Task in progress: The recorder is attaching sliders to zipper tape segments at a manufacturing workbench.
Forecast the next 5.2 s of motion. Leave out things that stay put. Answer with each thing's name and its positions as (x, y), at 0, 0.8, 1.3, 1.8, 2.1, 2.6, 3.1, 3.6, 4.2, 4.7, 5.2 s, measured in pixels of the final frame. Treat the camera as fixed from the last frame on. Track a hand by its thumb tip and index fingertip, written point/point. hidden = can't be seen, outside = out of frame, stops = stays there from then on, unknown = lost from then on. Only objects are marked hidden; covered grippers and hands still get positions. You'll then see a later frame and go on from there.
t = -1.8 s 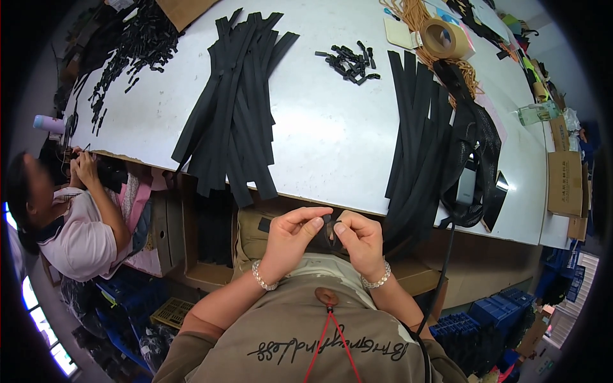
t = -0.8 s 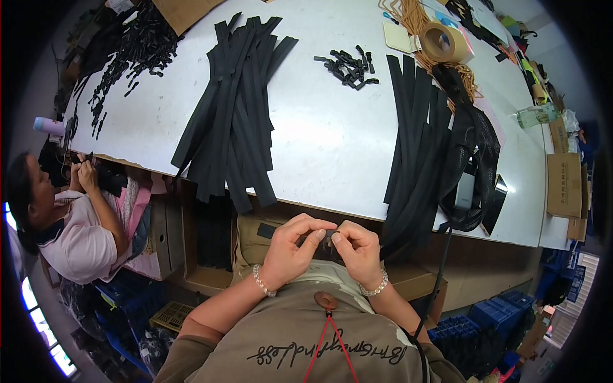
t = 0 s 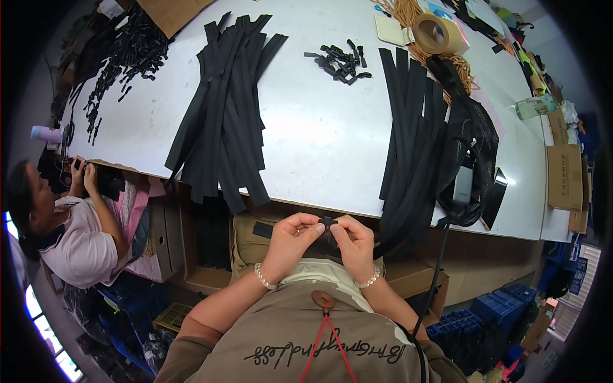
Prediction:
black zipper tape with slider: (327, 237) (324, 231) (321, 232) (322, 233) (324, 238) (321, 234) (322, 231) (321, 227) (308, 232) (333, 191) (330, 217)
left hand: (321, 229)/(322, 224) (321, 220)/(321, 219) (319, 218)/(319, 217) (319, 222)/(320, 221) (321, 236)/(319, 232) (320, 223)/(320, 221) (319, 214)/(321, 214) (326, 211)/(332, 208) (341, 199)/(320, 205) (335, 142)/(326, 161) (338, 162)/(326, 183)
right hand: (334, 228)/(332, 228) (333, 222)/(331, 221) (332, 221)/(330, 221) (334, 224)/(332, 223) (336, 237)/(336, 232) (332, 226)/(331, 225) (334, 218)/(333, 218) (343, 220)/(341, 209) (326, 210)/(319, 210) (333, 168)/(318, 173) (330, 207)/(319, 210)

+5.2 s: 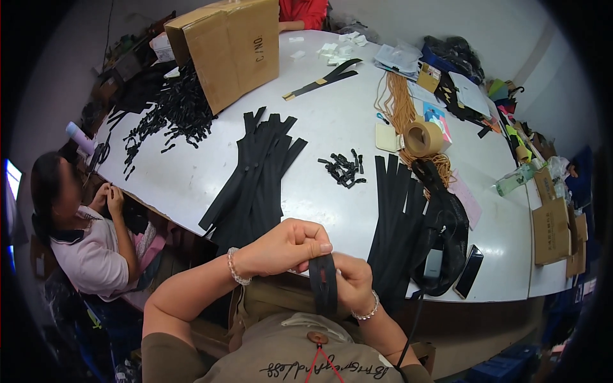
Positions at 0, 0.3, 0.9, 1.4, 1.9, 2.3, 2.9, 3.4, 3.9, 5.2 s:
black zipper tape with slider: (324, 285) (323, 280) (323, 276) (319, 274) (305, 271) (287, 239) (272, 229) hidden hidden hidden
left hand: (332, 247)/(324, 258) (309, 231)/(310, 242) (323, 257)/(327, 257) (316, 243)/(324, 244) (287, 221)/(296, 222) (293, 249)/(297, 254) (261, 180)/(249, 163) (382, 221)/(369, 210) (391, 220)/(380, 203) (328, 250)/(338, 249)
right hand: (325, 275)/(317, 276) (323, 284)/(314, 285) (326, 276)/(316, 277) (321, 268)/(313, 266) (314, 279)/(306, 280) (318, 275)/(322, 265) outside unknown

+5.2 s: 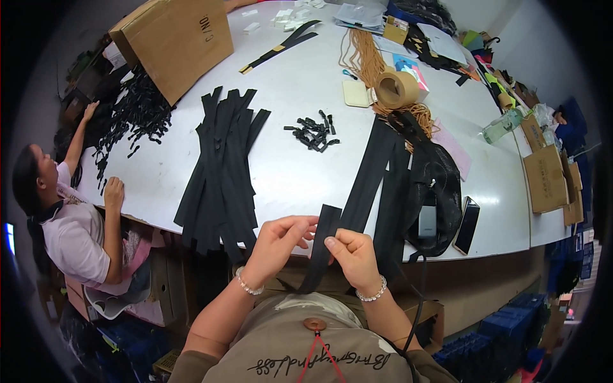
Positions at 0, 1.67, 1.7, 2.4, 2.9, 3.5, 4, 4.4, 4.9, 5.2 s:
black zipper tape: (319, 254) (316, 257) (313, 258) (307, 274) (300, 280) (311, 270) (326, 268) (326, 271) (320, 264) (315, 263)
left hand: (306, 224)/(317, 220) (305, 234)/(310, 210) (304, 235)/(308, 213) (309, 242)/(310, 238) (311, 247)/(306, 263) (307, 230)/(312, 238) (281, 331)/(264, 331) outside (281, 133)/(287, 122) (285, 132)/(285, 127)
right hand: (329, 241)/(324, 251) (309, 265)/(297, 275) (310, 265)/(297, 276) (348, 240)/(343, 220) (314, 250)/(316, 256) (312, 244)/(313, 243) (339, 232)/(337, 225) (339, 228)/(335, 226) (326, 230)/(328, 228) (324, 231)/(326, 231)

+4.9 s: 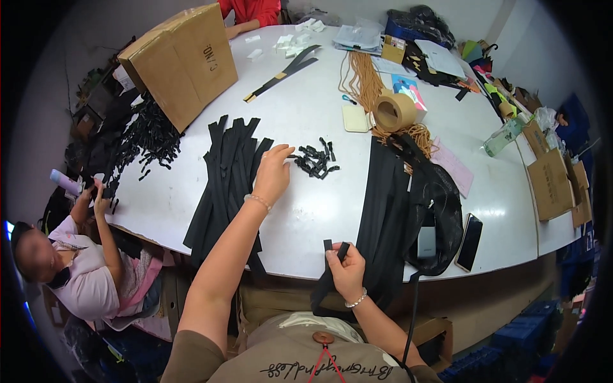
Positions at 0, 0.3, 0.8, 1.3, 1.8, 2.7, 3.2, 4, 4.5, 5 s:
small black zipper slider: (292, 156) (296, 157) (303, 221) (315, 254) (321, 254) (320, 259) (317, 256) (316, 253) (316, 258) (316, 261)
left hand: (286, 161)/(292, 150) (291, 159)/(291, 155) (296, 229)/(304, 220) (307, 258)/(318, 247) (313, 261)/(317, 253) (320, 267)/(319, 253) (314, 262)/(312, 249) (308, 256)/(315, 246) (309, 259)/(314, 247) (310, 263)/(316, 254)
right hand: (329, 253)/(331, 251) (327, 254)/(329, 254) (340, 252)/(330, 250) (330, 254)/(323, 251) (331, 257)/(326, 253) (329, 258)/(324, 254) (331, 259)/(327, 255) (325, 264)/(320, 265) (319, 269)/(316, 273) (322, 269)/(320, 277)

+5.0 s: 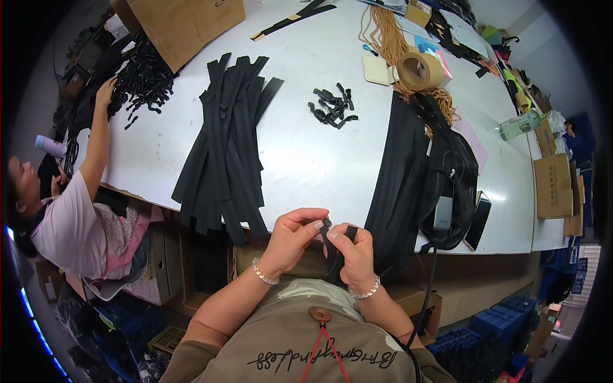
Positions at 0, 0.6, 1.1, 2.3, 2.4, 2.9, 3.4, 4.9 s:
small black zipper slider: (327, 222) (326, 225) (325, 228) (324, 232) (324, 232) (322, 230) (331, 219) (312, 218)
left hand: (319, 224)/(327, 214) (319, 228)/(327, 220) (318, 231)/(327, 223) (317, 232)/(325, 227) (317, 233)/(324, 227) (315, 233)/(323, 226) (305, 297)/(321, 301) (310, 227)/(315, 209)

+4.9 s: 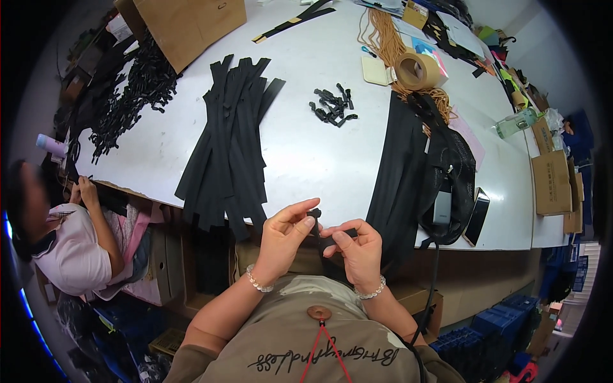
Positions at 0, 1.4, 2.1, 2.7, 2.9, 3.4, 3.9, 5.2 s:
small black zipper slider: (314, 213) (328, 233) (326, 227) (329, 239) (329, 241) (328, 243) (329, 247) (325, 239)
left hand: (312, 221)/(317, 204) (322, 234)/(337, 229) (322, 234)/(330, 226) (322, 239)/(329, 232) (323, 242)/(329, 237) (321, 243)/(327, 238) (323, 246)/(327, 243) (325, 254)/(322, 241)
right hand: (339, 231)/(337, 229) (337, 239)/(328, 251) (334, 242)/(330, 250) (337, 247)/(336, 255) (336, 247)/(336, 256) (334, 251)/(339, 259) (333, 253)/(339, 261) (332, 251)/(329, 239)

